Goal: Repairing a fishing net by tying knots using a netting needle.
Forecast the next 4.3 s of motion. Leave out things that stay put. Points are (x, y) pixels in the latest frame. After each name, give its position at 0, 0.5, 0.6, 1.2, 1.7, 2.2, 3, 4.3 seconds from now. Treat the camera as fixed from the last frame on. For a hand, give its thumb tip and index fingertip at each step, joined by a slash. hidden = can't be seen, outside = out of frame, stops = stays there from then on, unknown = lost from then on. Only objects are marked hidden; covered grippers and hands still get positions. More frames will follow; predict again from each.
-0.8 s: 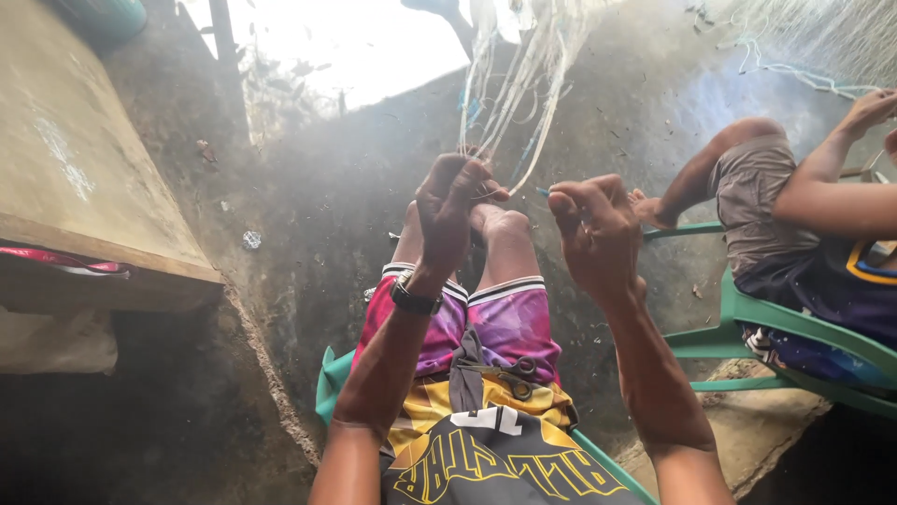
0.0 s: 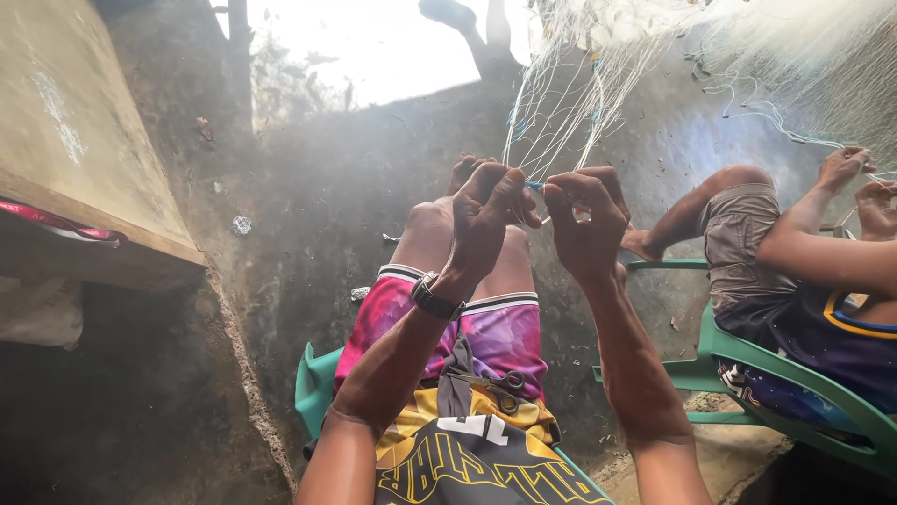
blue netting needle: (535, 187) (553, 189) (554, 189) (558, 207) (561, 222) (546, 202) (673, 218) (676, 246)
white fishing net: (563, 95) (573, 101) (573, 102) (575, 92) (576, 107) (579, 104) (573, 104) (585, 74)
left hand: (514, 171)/(524, 184) (523, 171)/(531, 184) (523, 172)/(531, 184) (518, 171)/(518, 180) (529, 191)/(527, 187) (528, 191)/(531, 187) (527, 177)/(532, 177) (531, 147)/(513, 142)
right hand: (545, 187)/(552, 178) (577, 178)/(601, 153) (577, 179)/(602, 154) (500, 248)/(513, 240) (571, 227)/(567, 218) (556, 205)/(574, 176) (638, 222)/(645, 220) (682, 253)/(673, 248)

